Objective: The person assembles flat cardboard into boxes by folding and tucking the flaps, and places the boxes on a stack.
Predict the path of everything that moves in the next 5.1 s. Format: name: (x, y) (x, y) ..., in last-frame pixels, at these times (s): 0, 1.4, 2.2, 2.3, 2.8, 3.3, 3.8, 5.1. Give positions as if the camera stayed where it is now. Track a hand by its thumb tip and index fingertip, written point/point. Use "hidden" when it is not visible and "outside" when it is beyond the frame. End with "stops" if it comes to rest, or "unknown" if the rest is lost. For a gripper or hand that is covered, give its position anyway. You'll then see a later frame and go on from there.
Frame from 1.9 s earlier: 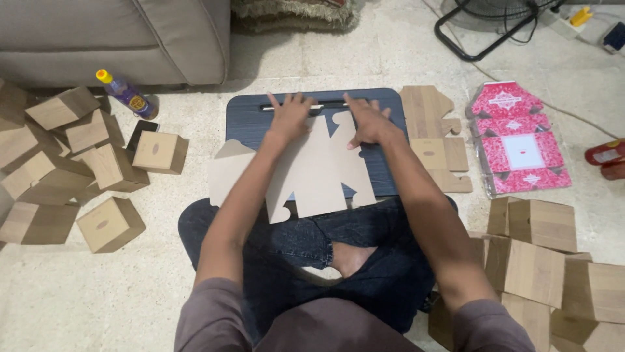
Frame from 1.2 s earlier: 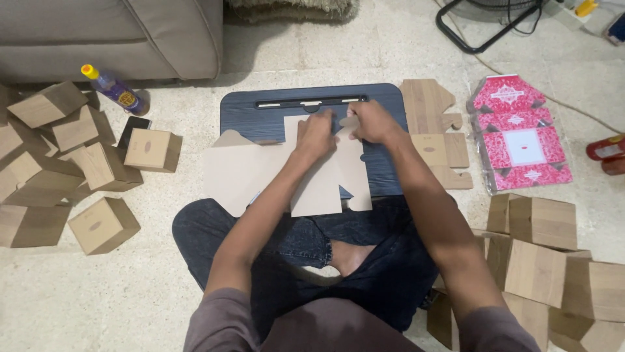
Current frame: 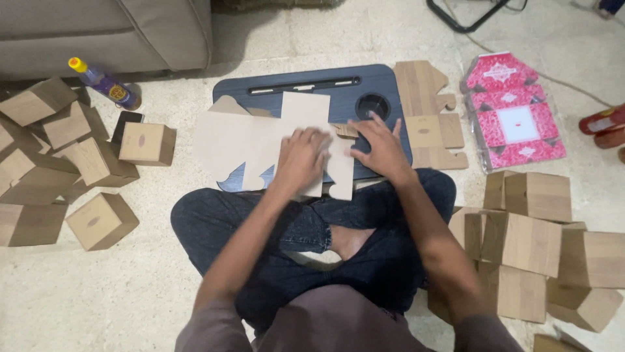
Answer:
wood-grain cardboard box blank: (285, 149) (347, 148) (346, 143) (349, 147) (345, 154) (333, 140) (337, 145) (328, 156)
left hand: (326, 154)/(330, 139) (279, 134)/(275, 130) (266, 151)/(275, 145) (270, 150)/(274, 142) (320, 131)/(323, 94) (294, 126)/(297, 120) (288, 159)/(300, 126) (332, 129)/(331, 120)
right hand: (349, 155)/(348, 122) (291, 133)/(285, 123) (313, 150)/(295, 128) (307, 149)/(288, 119) (334, 136)/(325, 100) (318, 128)/(309, 115) (310, 150)/(305, 123) (349, 122)/(341, 106)

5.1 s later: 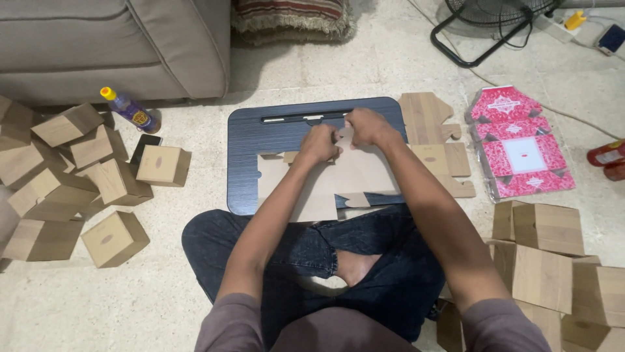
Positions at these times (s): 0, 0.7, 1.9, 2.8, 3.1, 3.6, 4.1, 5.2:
wood-grain cardboard box blank: (334, 178) (326, 181) (303, 178) (304, 177) (304, 172) (325, 143) (306, 163) (326, 185)
left hand: (338, 152)/(337, 143) (323, 167)/(328, 160) (333, 151)/(336, 151) (340, 172)/(338, 160) (347, 156)/(343, 144) (285, 105)/(285, 107) (270, 202)/(260, 186) (275, 161)/(274, 156)
right hand: (354, 146)/(347, 131) (352, 175)/(329, 142) (365, 149)/(365, 153) (389, 169)/(367, 156) (386, 164)/(375, 139) (362, 172)/(362, 153) (381, 208)/(377, 204) (311, 163)/(305, 156)

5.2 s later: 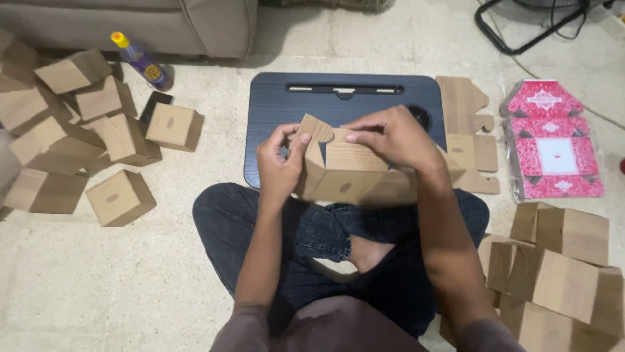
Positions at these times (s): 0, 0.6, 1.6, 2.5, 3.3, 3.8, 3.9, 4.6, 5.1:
wood-grain cardboard box blank: (359, 166) (356, 180) (357, 147) (349, 161) (353, 162) (352, 169) (352, 169) (357, 172) (357, 172)
left hand: (308, 134)/(306, 129) (292, 170)/(294, 176) (293, 125)/(297, 133) (330, 147)/(317, 142) (338, 147)/(329, 139) (333, 143)/(335, 150) (335, 145)/(337, 153) (335, 148)/(334, 158) (342, 153)/(343, 157)
right hand: (348, 141)/(342, 132) (355, 164)/(352, 163) (363, 126)/(368, 112) (350, 149)/(343, 118) (349, 150)/(334, 129) (348, 150)/(333, 126) (347, 151)/(332, 127) (361, 158)/(352, 131) (362, 159)/(355, 134)

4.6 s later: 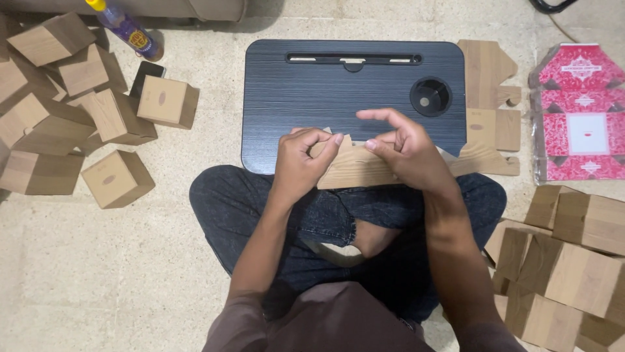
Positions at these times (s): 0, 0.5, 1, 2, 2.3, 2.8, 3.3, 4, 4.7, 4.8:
wood-grain cardboard box blank: (365, 163) (365, 164) (369, 163) (355, 122) (319, 136) (320, 146) (315, 139) (319, 146) (321, 155) (321, 156)
left hand: (341, 137)/(339, 148) (349, 143)/(350, 148) (349, 154)/(359, 145) (396, 186)/(400, 152) (439, 243)/(470, 225) (347, 155)/(339, 150) (338, 145)/(329, 152) (342, 139)/(340, 154) (341, 157)/(344, 152) (343, 160)/(346, 153)
right hand: (371, 148)/(362, 115) (372, 148)/(365, 119) (370, 140)/(360, 121) (373, 168)/(391, 135) (373, 177)/(388, 129) (400, 180)/(418, 100) (378, 121)/(380, 131) (391, 120)/(390, 130) (377, 134)/(371, 138) (377, 137)/(368, 137)

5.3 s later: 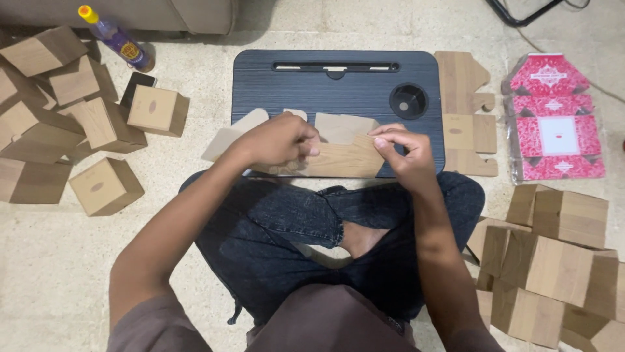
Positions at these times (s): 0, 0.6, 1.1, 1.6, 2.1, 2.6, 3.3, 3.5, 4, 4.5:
wood-grain cardboard box blank: (312, 149) (312, 147) (316, 151) (314, 144) (322, 144) (328, 160) (324, 167) (326, 167) (332, 169) (338, 170)
left hand: (313, 157)/(315, 157) (320, 145)/(314, 157) (330, 148)/(320, 161) (320, 151)/(319, 160) (290, 179)/(281, 140) (289, 153)/(282, 152) (325, 166)/(324, 166) (333, 167)/(329, 170) (339, 160)/(335, 169) (342, 187)/(345, 170)
right hand: (375, 140)/(370, 145) (376, 142)/(372, 141) (363, 148)/(360, 145) (359, 155)/(352, 140) (373, 140)/(368, 140) (368, 154)/(364, 154) (352, 182)/(345, 184) (354, 178)/(346, 180) stops

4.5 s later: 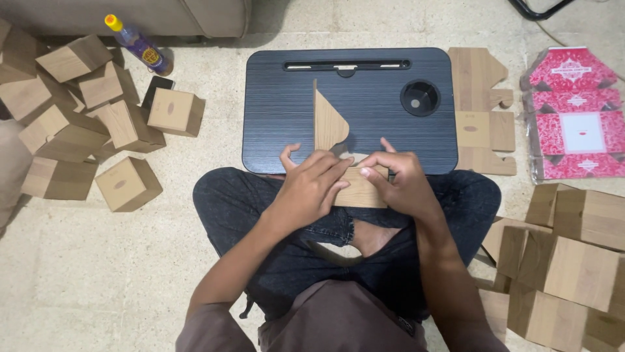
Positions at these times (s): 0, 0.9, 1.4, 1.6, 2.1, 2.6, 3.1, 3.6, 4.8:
wood-grain cardboard box blank: (344, 164) (357, 131) (341, 148) (340, 142) (332, 107) (333, 108) (321, 113) (315, 118) (318, 112)
left hand: (348, 181)/(351, 164) (301, 153)/(312, 162) (320, 141)/(324, 151) (322, 128)/(326, 136) (329, 124)/(325, 125) (319, 128)/(317, 133) (313, 127)/(313, 137) (308, 127)/(306, 142) (317, 133)/(313, 137)
right hand: (361, 170)/(354, 172) (397, 187)/(465, 105) (381, 192)/(378, 133) (345, 171)/(353, 144) (347, 111)/(355, 108) (347, 109)/(353, 109) (336, 111)/(339, 112) (332, 116)/(335, 117) (338, 138)/(335, 133)

